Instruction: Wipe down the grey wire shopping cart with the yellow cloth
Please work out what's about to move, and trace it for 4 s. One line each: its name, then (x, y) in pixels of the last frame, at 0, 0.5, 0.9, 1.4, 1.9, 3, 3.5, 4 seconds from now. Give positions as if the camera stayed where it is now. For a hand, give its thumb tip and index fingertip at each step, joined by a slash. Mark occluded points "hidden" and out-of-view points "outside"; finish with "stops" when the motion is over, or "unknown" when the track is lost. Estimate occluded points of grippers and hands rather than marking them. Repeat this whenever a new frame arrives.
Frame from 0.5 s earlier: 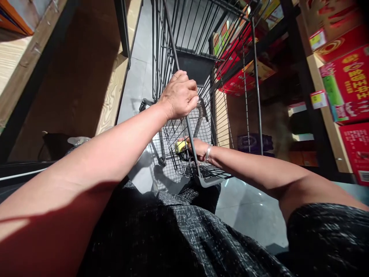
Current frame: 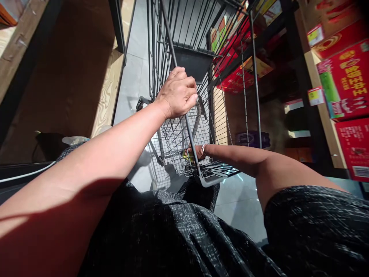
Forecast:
grey wire shopping cart: (199, 96) (202, 93) (202, 93) (199, 91) (201, 98) (195, 108) (195, 106) (197, 115)
yellow cloth: (205, 134) (225, 126) (215, 158) (186, 164) (230, 155) (182, 151) (205, 162) (228, 157)
left hand: (197, 95)/(196, 101) (199, 92)/(197, 98) (199, 89)/(201, 97) (199, 88)/(196, 97) (198, 91)/(196, 96) (193, 111)/(189, 114) (198, 111)/(196, 100) (192, 102)/(188, 90)

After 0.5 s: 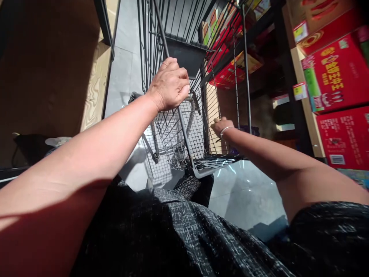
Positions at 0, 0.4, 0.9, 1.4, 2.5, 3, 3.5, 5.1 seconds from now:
grey wire shopping cart: (193, 88) (193, 89) (190, 87) (192, 94) (186, 104) (187, 102) (188, 111) (269, 157)
yellow cloth: (217, 122) (209, 154) (180, 161) (222, 150) (175, 148) (198, 158) (220, 152) (227, 101)
left hand: (190, 87)/(188, 94) (190, 85)/(192, 93) (189, 83)/(188, 93) (190, 86)/(187, 92) (185, 107)/(181, 111) (189, 107)/(187, 96) (183, 98)/(179, 86) unknown
right hand: (215, 131)/(213, 130) (209, 153)/(208, 156) (184, 163)/(179, 161) (229, 154)/(219, 153) (175, 152)/(172, 151) (202, 170)/(198, 150) (217, 163)/(223, 150) (217, 119)/(252, 87)

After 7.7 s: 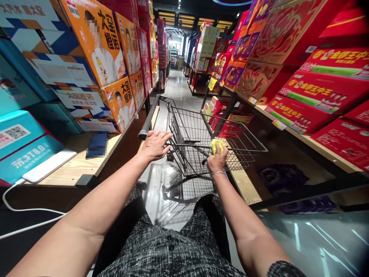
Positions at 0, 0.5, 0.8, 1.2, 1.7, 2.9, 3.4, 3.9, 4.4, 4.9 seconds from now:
grey wire shopping cart: (203, 142) (197, 143) (193, 141) (188, 139) (191, 141) (188, 139) (187, 136) (184, 136) stops
yellow cloth: (217, 145) (168, 153) (186, 175) (184, 144) (193, 172) (216, 143) (220, 143) (208, 146) (202, 146) (200, 146)
left hand: (170, 146)/(172, 135) (161, 139)/(162, 138) (160, 145)/(159, 141) (169, 150)/(174, 141) (174, 157)/(177, 148) (185, 158)/(188, 143) (187, 156)/(189, 143) (171, 147)/(173, 138) (169, 147)/(169, 136) (169, 146)/(171, 135)
right hand: (212, 156)/(214, 143) (174, 161)/(168, 162) (186, 178)/(184, 178) (188, 157)/(181, 156) (197, 176)/(193, 177) (219, 154)/(213, 143) (223, 147)/(217, 142) (212, 151)/(208, 145) (206, 150)/(202, 145) (205, 150)/(201, 146)

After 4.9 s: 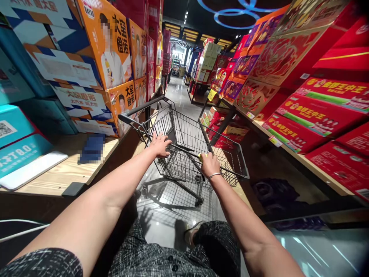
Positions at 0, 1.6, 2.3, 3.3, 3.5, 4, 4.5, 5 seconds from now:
grey wire shopping cart: (186, 146) (193, 147) stops
yellow cloth: (201, 157) (191, 179) (241, 170) (198, 180) (217, 170) (214, 193) (230, 182) (245, 169)
left hand: (169, 154)/(172, 143) (182, 159)/(186, 151) stops
right hand: (206, 162)/(202, 156) (193, 182)/(191, 178) (241, 182)/(236, 172) (202, 187)/(197, 185) (217, 181)/(212, 178) (218, 199)/(215, 200) (231, 190)/(227, 188) (242, 179)/(246, 165)

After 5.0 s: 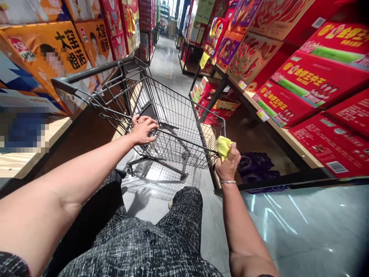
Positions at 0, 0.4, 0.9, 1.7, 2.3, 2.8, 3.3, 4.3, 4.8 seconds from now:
grey wire shopping cart: (167, 123) (167, 121) (170, 120) (172, 121) (175, 123) (173, 122) (172, 126) (174, 128) (168, 132)
yellow cloth: (224, 147) (186, 138) (200, 145) (171, 155) (168, 158) (195, 155) (180, 161) (140, 162) (150, 182)
left hand: (155, 137)/(158, 130) (156, 135)/(158, 128) (154, 130)/(158, 114) (175, 140)/(173, 134) (166, 141)/(166, 135) (168, 154)/(168, 152) (164, 150)/(164, 152) (142, 143)/(149, 137) (149, 158)/(148, 153)
right hand: (220, 158)/(225, 143) (190, 144)/(186, 133) (205, 151)/(203, 143) (178, 164)/(167, 160) (173, 172)/(164, 167) (203, 165)/(194, 155) (179, 172)/(171, 162) (143, 176)/(137, 173) (150, 191)/(147, 192)

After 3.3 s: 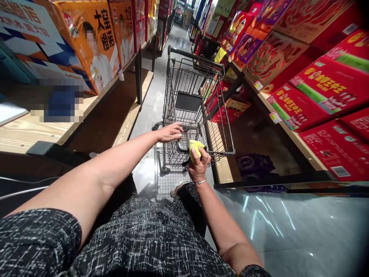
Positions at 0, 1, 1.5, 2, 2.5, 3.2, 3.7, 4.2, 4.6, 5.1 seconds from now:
grey wire shopping cart: (191, 115) (191, 118) (187, 121) (186, 118) (185, 119) (184, 116) (184, 117) (184, 118) (181, 117) (179, 116)
yellow cloth: (195, 148) (157, 147) (160, 167) (170, 143) (160, 165) (153, 131) (160, 170) (165, 143) (172, 147) (204, 123)
left hand: (183, 137)/(180, 140) (160, 129)/(166, 124) (166, 143)/(165, 139) (159, 136)/(157, 134) (158, 135)/(156, 132) (154, 122)/(156, 130) (155, 127)/(154, 125) (160, 131)/(165, 128) (165, 135)/(158, 141) (161, 139)/(159, 138)
right hand: (193, 159)/(189, 149) (159, 159)/(153, 156) (160, 175)/(157, 176) (173, 156)/(165, 151) (159, 174)/(158, 175) (156, 140)/(147, 135) (158, 179)/(158, 180) (167, 157)/(159, 152) (177, 161)/(167, 155) (205, 135)/(201, 122)

